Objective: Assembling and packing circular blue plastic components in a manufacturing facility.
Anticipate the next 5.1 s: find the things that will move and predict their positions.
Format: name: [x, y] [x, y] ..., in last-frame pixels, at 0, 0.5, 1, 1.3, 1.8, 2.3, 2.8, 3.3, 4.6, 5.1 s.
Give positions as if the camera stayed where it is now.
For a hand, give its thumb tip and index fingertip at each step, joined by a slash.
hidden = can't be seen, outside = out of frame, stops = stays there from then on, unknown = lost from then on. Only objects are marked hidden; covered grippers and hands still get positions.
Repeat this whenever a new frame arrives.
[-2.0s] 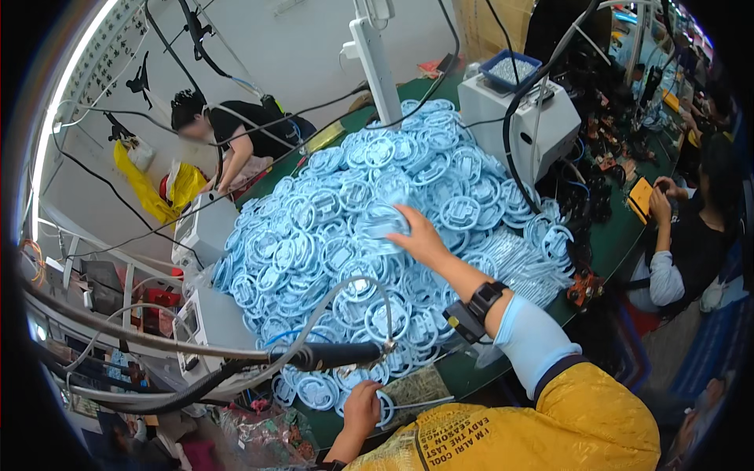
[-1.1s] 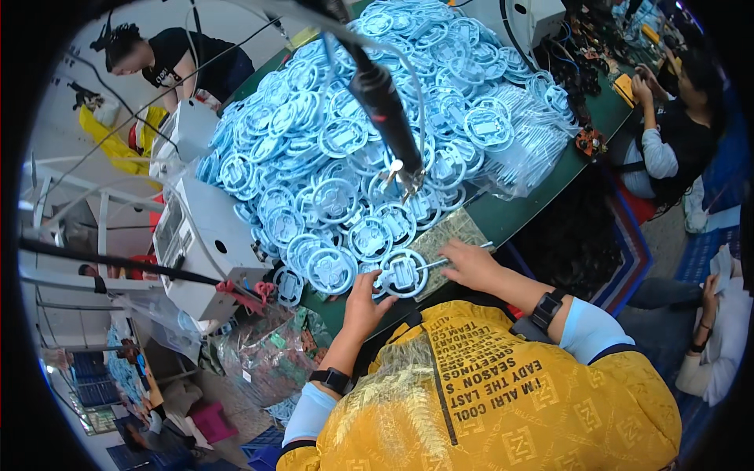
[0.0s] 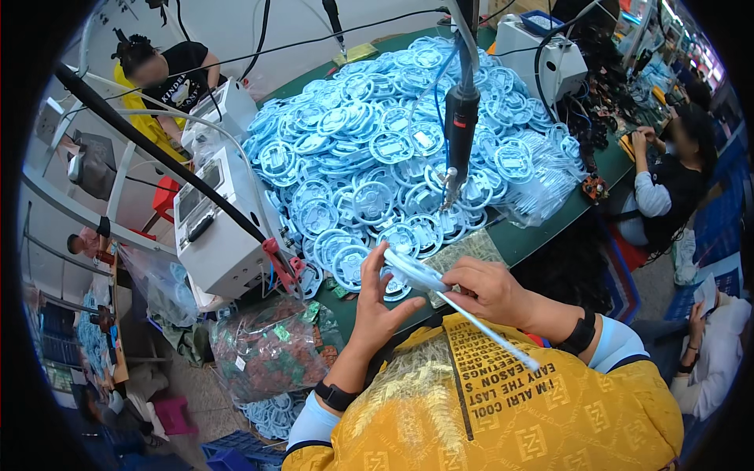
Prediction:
round blue plastic part with stem: [415, 271] [423, 275] [424, 284] [442, 292] [444, 286] [440, 283] [437, 281] [437, 281] [441, 289] [442, 290]
black electric screwdriver: [461, 130] [461, 130] [461, 130] [460, 127] [464, 136] [519, 177] [495, 193] [494, 198] [467, 186] [461, 194]
left hand: [421, 300]/[382, 246] [418, 281]/[412, 262] [416, 266]/[414, 263] [452, 279]/[444, 274] [448, 253]/[438, 240] [445, 291]/[433, 270] [459, 292]/[461, 278] [458, 291]/[462, 281] [436, 324]/[414, 305] [451, 317]/[423, 283]
right hand: [448, 299]/[449, 284] [446, 290]/[446, 276] [487, 224]/[482, 209] [466, 161]/[461, 132] [448, 150]/[442, 128] [492, 168]/[491, 145] [466, 198]/[464, 177] [464, 211]/[467, 192] [446, 193]/[436, 169] [444, 195]/[437, 168]

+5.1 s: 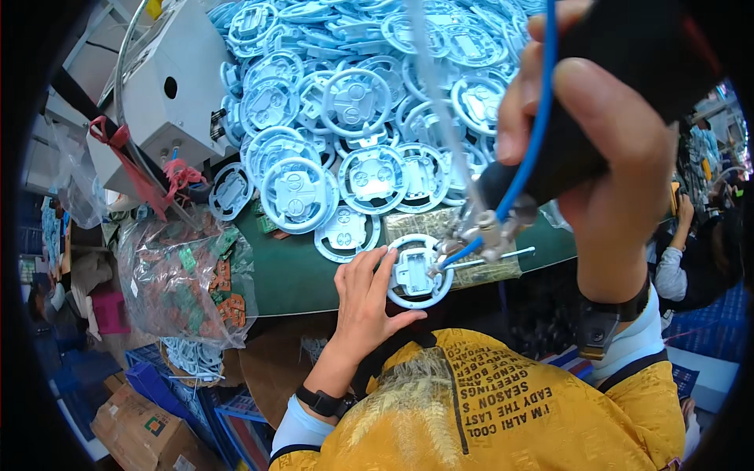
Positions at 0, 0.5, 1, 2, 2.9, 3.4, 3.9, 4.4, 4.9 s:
round blue plastic part with stem: [418, 271] [418, 271] [419, 267] [475, 268] [498, 267] [493, 237] [496, 271] [486, 248] [489, 246]
black electric screwdriver: [595, 112] [601, 117] [639, 93] [575, 25] stops
left hand: [418, 313]/[394, 253] [407, 316]/[392, 255] [398, 295]/[419, 277] [408, 281]/[392, 248] [462, 234]/[479, 234] [453, 218]/[485, 213] [458, 253]/[464, 230] [449, 236]/[458, 218] [454, 254]/[452, 262]
right hand: [561, 82]/[540, 26] [624, 38]/[581, 5] [620, 46]/[606, 22] [503, 298]/[515, 283] [552, 264]/[538, 266] [521, 288]/[533, 268] [544, 282]/[538, 265] [531, 288]/[521, 277] [528, 273]/[510, 259]

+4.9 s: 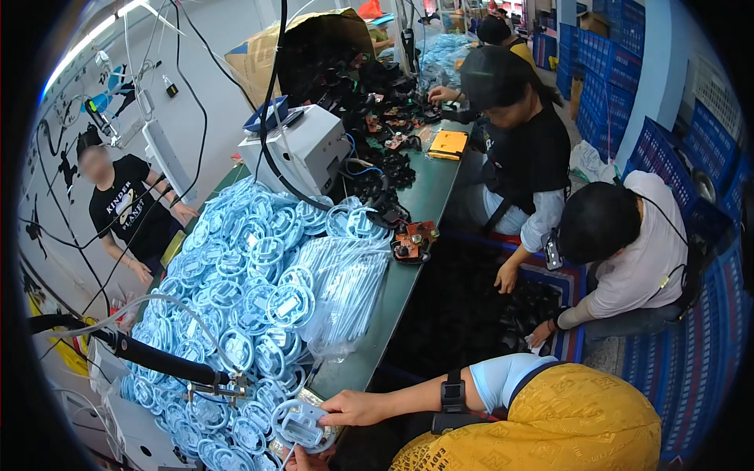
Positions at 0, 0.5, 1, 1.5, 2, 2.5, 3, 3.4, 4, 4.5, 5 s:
round blue plastic part with stem: [303, 425] [310, 420] [306, 390] [303, 418] [326, 432] [316, 435] outside hidden hidden hidden hidden
left hand: [294, 444]/[300, 446] [296, 441]/[303, 435] [292, 414]/[315, 403] [293, 429]/[308, 410] [331, 453]/[304, 431] [331, 461]/[309, 446] outside outside outside outside outside
right hand: [321, 423]/[320, 419] [328, 414]/[336, 421] [329, 409]/[320, 400] [340, 440]/[340, 424] [324, 404]/[320, 403] [314, 416]/[311, 417] outside outside outside outside outside

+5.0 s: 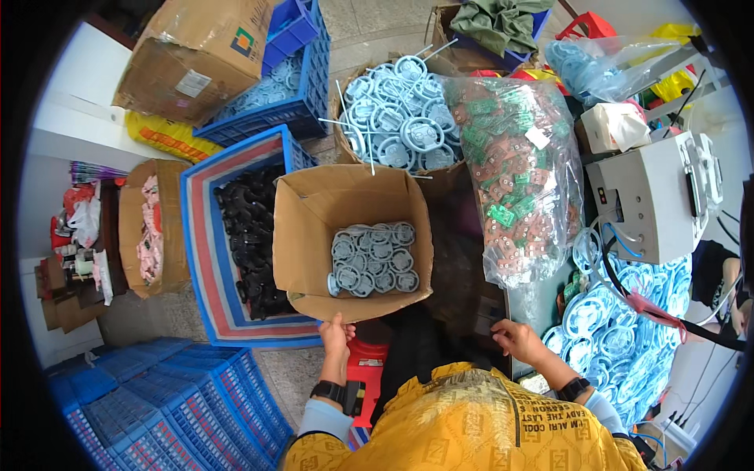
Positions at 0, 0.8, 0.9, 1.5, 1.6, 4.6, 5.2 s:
small cardboard box of blue parts: [353, 244] [146, 237] [145, 225] [158, 150] [166, 152] hidden hidden
red plastic stool: [364, 377] [364, 377] [364, 377] [364, 377] [364, 377] [364, 377] [371, 396]
left hand: [337, 311]/[345, 317] [77, 295]/[83, 286] [81, 286]/[88, 278] [105, 233]/[111, 239] [109, 234]/[114, 241] unknown
right hand: [496, 339]/[496, 332] [455, 310]/[459, 303] [444, 302]/[450, 295] [272, 196]/[273, 167] [283, 210]/[283, 188] [323, 414]/[323, 413] [359, 374]/[359, 371]

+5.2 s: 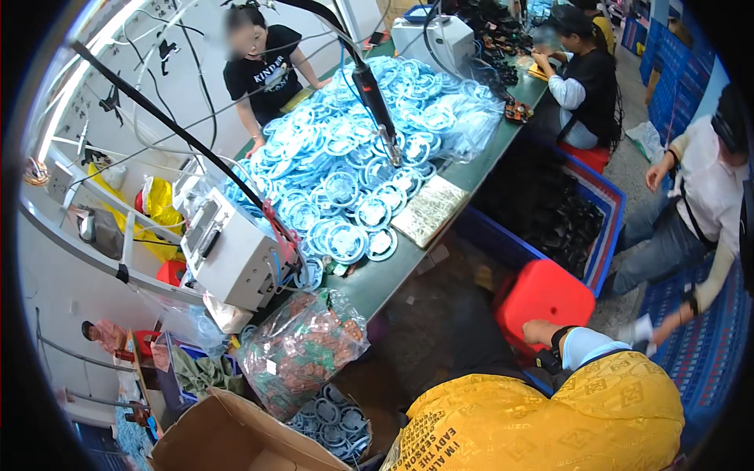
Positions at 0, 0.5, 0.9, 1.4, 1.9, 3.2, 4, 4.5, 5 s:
large printed cardboard box: hidden hidden outside [483, 440] [472, 436] [477, 225] [462, 238] [463, 267] [458, 264]
tape-wrapped rectangular pad: [429, 211] [429, 211] [429, 211] [429, 211] [429, 211] [440, 213] [440, 90] stops
red plastic stool: [545, 306] [561, 318] [573, 328] [589, 341] [589, 341] [589, 341] hidden hidden hidden
right hand: [530, 337]/[530, 335] [475, 292]/[475, 290] [447, 255]/[425, 261] [524, 301]/[484, 337] [526, 360]/[513, 368] [474, 188]/[452, 185] [470, 170]/[457, 165] [482, 191]/[493, 190] [395, 270]/[367, 268]

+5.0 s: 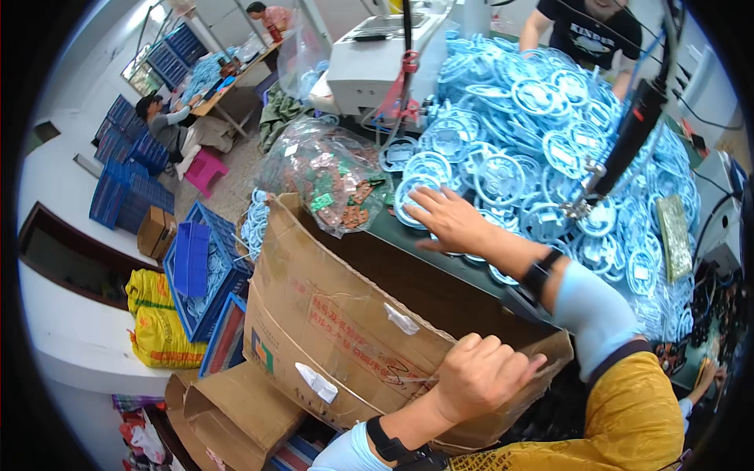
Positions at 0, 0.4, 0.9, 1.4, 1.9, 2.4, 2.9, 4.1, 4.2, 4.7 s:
large printed cardboard box: [389, 330] [351, 315] [347, 302] [362, 292] [429, 338] [447, 358] [454, 340] [453, 341] [457, 344] [490, 372]
heap of blue plastic discs: [542, 159] [506, 144] [500, 140] [500, 140] [500, 140] [552, 194] [528, 157] [514, 201] [516, 197] [526, 213]
bunch of small circuit boards: [402, 175] [402, 175] [368, 195] [375, 192] hidden hidden hidden hidden hidden hidden
left hand: [534, 355]/[509, 372] [528, 348]/[500, 365] [521, 338]/[493, 353] [520, 329]/[488, 344] [528, 386]/[500, 377] [553, 408]/[531, 407] [543, 401]/[519, 400] [540, 395]/[516, 396] [540, 396]/[518, 397] [526, 394]/[507, 398]
right hand: [426, 245]/[415, 210] [456, 227]/[451, 195] [402, 200]/[398, 191] [426, 172]/[420, 148] [612, 261]/[640, 242] [511, 311]/[526, 274] [606, 210]/[631, 187] [591, 195]/[609, 171] [577, 200]/[595, 176] [501, 301]/[484, 284]

